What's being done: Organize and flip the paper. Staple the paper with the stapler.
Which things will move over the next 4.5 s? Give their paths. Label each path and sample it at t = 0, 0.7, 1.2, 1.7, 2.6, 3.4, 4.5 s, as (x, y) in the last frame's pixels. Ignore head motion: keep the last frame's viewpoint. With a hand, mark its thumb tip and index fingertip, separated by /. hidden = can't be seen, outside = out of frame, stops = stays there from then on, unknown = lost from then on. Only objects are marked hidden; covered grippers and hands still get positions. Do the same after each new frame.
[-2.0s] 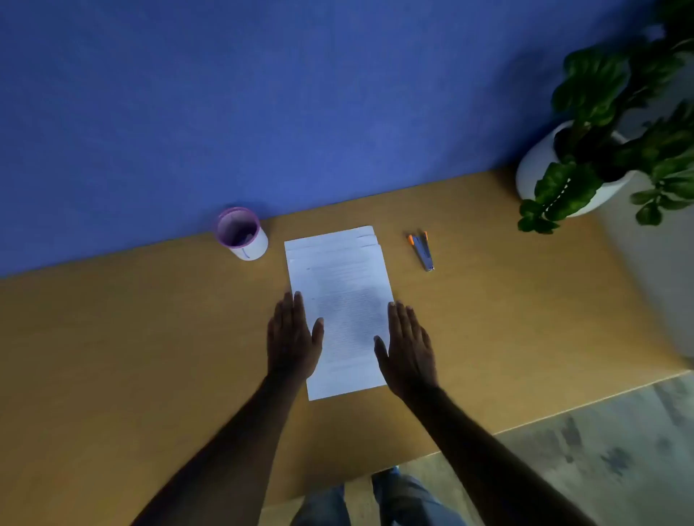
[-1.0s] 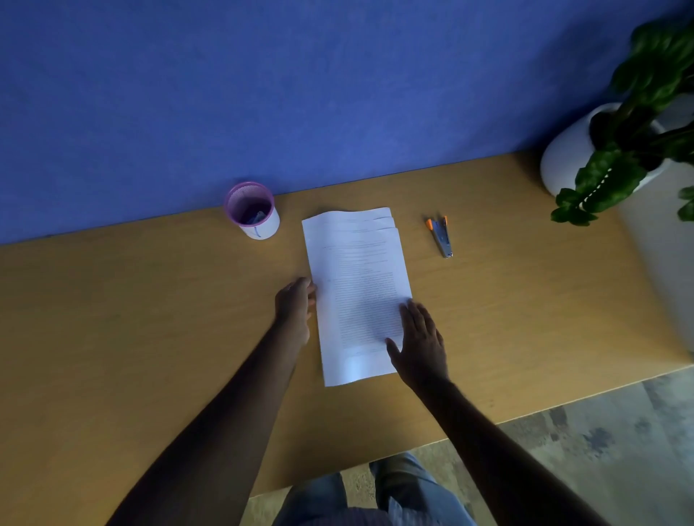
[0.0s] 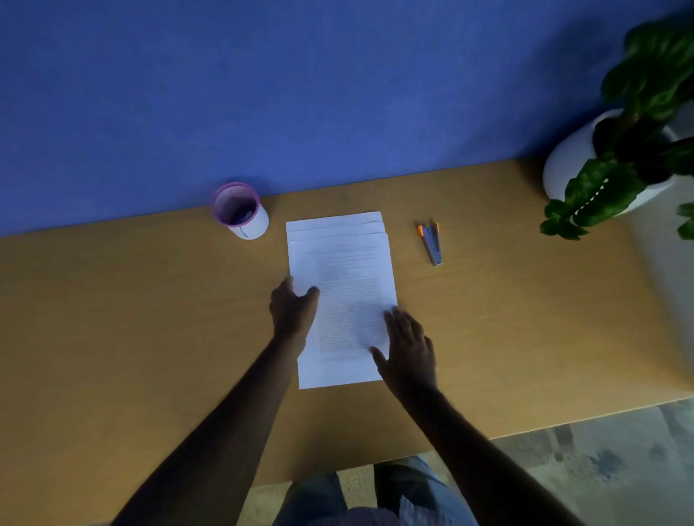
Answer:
stack of white printed papers: (343, 298) (348, 300) (349, 299) (356, 330) (392, 329) (397, 331) (402, 333)
small metal stapler with orange tips: (432, 244) (432, 244) (432, 244) (432, 244) (432, 244) (433, 238) (376, 300)
left hand: (315, 287)/(293, 279) (318, 285)/(320, 279) (294, 280)/(316, 281) (301, 319)/(306, 322) (355, 273)/(350, 272) (348, 286)/(361, 273) (359, 282)/(357, 275)
right hand: (372, 350)/(391, 315) (369, 331)/(382, 303) (356, 298)/(349, 293) (394, 309)/(397, 297) (419, 295)/(413, 281) (441, 248)/(444, 248) (372, 301)/(375, 291)

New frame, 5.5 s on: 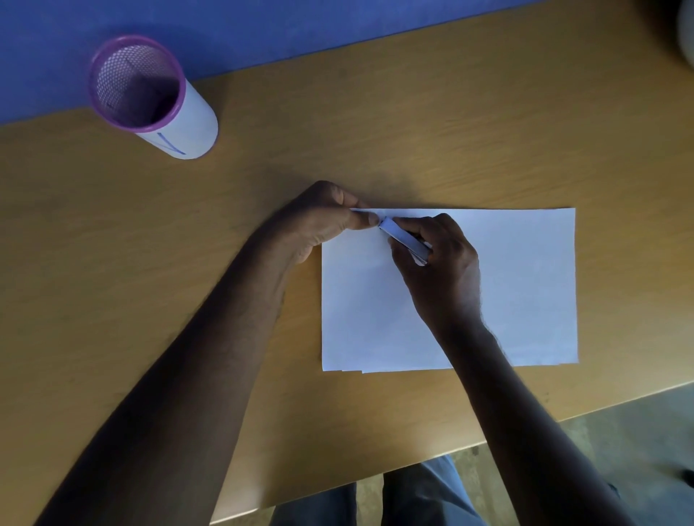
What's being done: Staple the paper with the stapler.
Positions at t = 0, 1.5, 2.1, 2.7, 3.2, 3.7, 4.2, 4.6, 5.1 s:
small metal stapler with orange tips: (408, 241) (418, 229) (405, 240) (409, 241) (407, 239) (405, 241) (406, 239) stops
right hand: (399, 238)/(402, 223) (407, 215)/(403, 209) (402, 245)/(401, 228) (404, 246)/(403, 227) (401, 243)/(397, 222) (403, 246)/(398, 222) (401, 243)/(399, 220) (398, 240)/(397, 216) (397, 239)/(394, 210)

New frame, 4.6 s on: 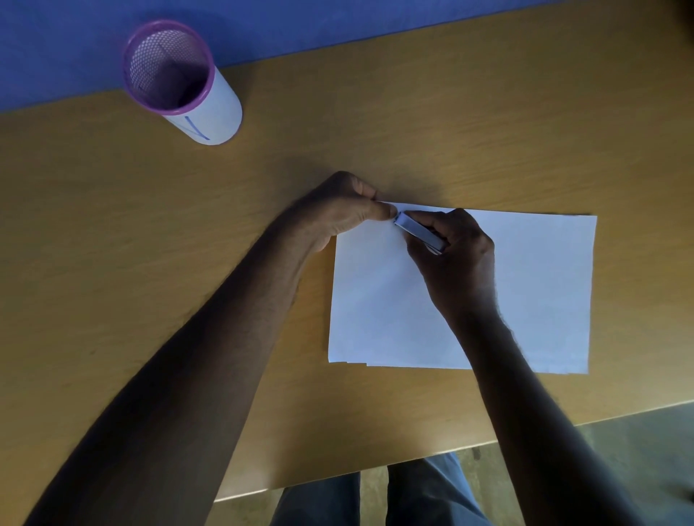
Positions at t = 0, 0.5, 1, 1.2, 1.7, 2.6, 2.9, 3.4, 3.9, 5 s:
small metal stapler with orange tips: (422, 233) (419, 230) (420, 234) (394, 250) (423, 235) (401, 246) (421, 237) (420, 234) (417, 236) (426, 236)
right hand: (413, 234)/(414, 211) (412, 234)/(411, 205) (416, 239)/(410, 204) (398, 251)/(389, 223) (418, 239)/(418, 208) (403, 250)/(397, 219) (418, 241)/(416, 213) (412, 239)/(410, 206) (411, 243)/(402, 208) (417, 234)/(423, 218)

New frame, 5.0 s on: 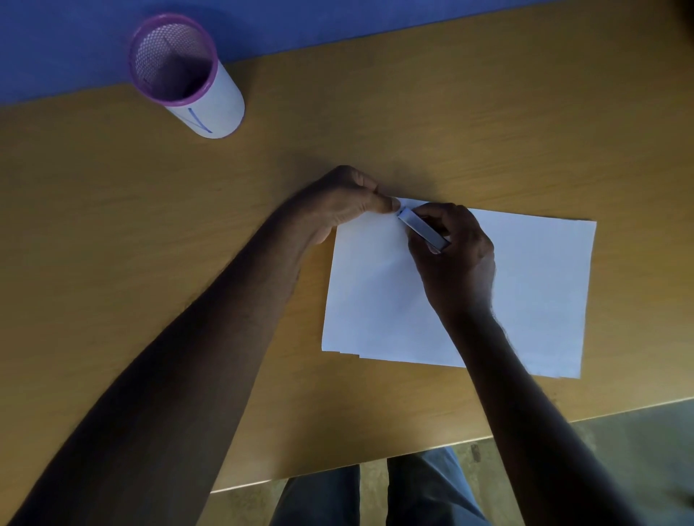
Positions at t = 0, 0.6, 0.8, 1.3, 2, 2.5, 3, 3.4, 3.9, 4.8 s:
stack of white printed papers: (459, 285) (459, 288) (458, 288) (458, 287) (453, 289) (452, 291) (403, 289) (426, 281) (546, 194) (442, 283)
small metal stapler with orange tips: (424, 230) (422, 228) (422, 227) (418, 229) (411, 238) (457, 211) (476, 219) (452, 271) (502, 302) (405, 244)
left hand: (398, 207)/(395, 200) (396, 208)/(393, 201) (396, 206)/(392, 201) (395, 209)/(393, 200) (398, 206)/(392, 202) (397, 209)/(401, 206) (379, 162)/(374, 147) (432, 205)/(433, 202) (491, 206)/(535, 233) (370, 221)/(371, 201)
right hand: (415, 228)/(422, 212) (415, 233)/(417, 219) (413, 230)/(416, 218) (415, 235)/(414, 217) (414, 238)/(407, 217) (439, 211)/(449, 192) (454, 219)/(463, 228) (429, 267)/(435, 248) (474, 279)/(492, 246) (396, 244)/(407, 229)

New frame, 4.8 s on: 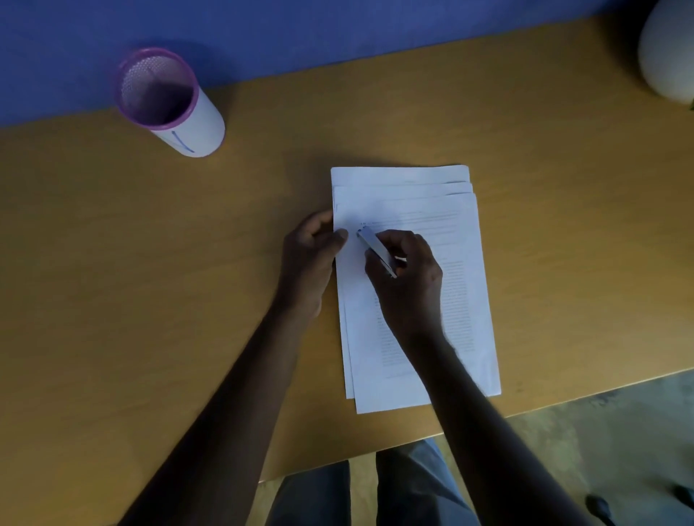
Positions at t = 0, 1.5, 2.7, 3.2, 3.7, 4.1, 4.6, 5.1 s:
small metal stapler with orange tips: (377, 251) (364, 238) (364, 234) (362, 234) (369, 228) (377, 223) (375, 225) (390, 228)
left hand: (345, 231)/(345, 212) (337, 220)/(344, 219) (343, 216)/(352, 219) (345, 216)/(352, 219) (341, 217)/(350, 231) (344, 218)/(353, 222) (348, 219)/(348, 236) (348, 215)/(346, 231)
right hand: (370, 251)/(379, 237) (359, 240)/(364, 224) (355, 235)/(366, 221) (354, 234)/(361, 215) (358, 225)/(362, 215) (370, 222)/(365, 217) (367, 224)/(365, 220) (374, 221)/(373, 216)

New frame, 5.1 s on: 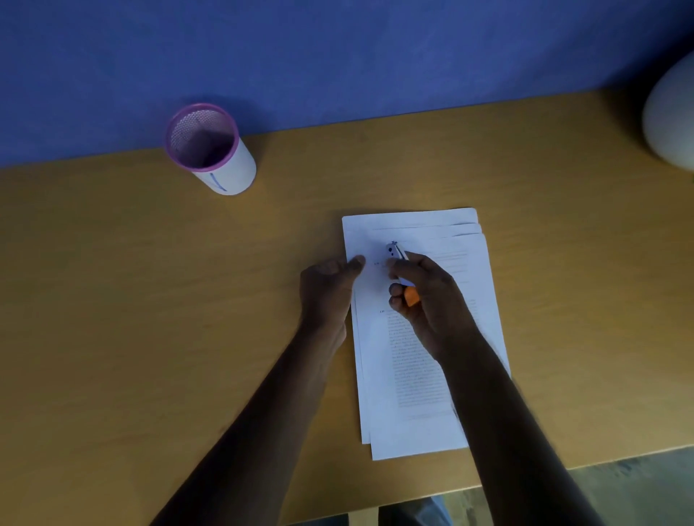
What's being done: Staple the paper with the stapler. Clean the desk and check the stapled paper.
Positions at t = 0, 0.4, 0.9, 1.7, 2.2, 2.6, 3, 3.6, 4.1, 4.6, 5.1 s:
stack of white printed papers: (426, 329) (425, 328) (409, 330) (386, 332) (383, 339) (389, 336) stops
small metal stapler with orange tips: (403, 271) (424, 262) (481, 273) (480, 274) (489, 282) (489, 282) (489, 282) (489, 282) (489, 282) (489, 282) hidden
left hand: (364, 256)/(361, 271) (356, 261)/(351, 291) (335, 266)/(321, 292) (315, 271)/(318, 288) (317, 277)/(294, 254) (320, 289)/(300, 253) (317, 288)/(300, 251) (317, 287)/(299, 250) (318, 288)/(300, 251) (294, 264)/(258, 230) (247, 169)/(173, 149)
right hand: (389, 265)/(388, 259) (411, 261)/(412, 254) (475, 280)/(484, 263) (448, 285)/(467, 259) (339, 317)/(363, 273) (346, 295)/(366, 259) (319, 191)/(331, 161) (319, 168)/(321, 169) (320, 171)/(328, 157) (309, 153)/(307, 157) (209, 135)/(210, 113)

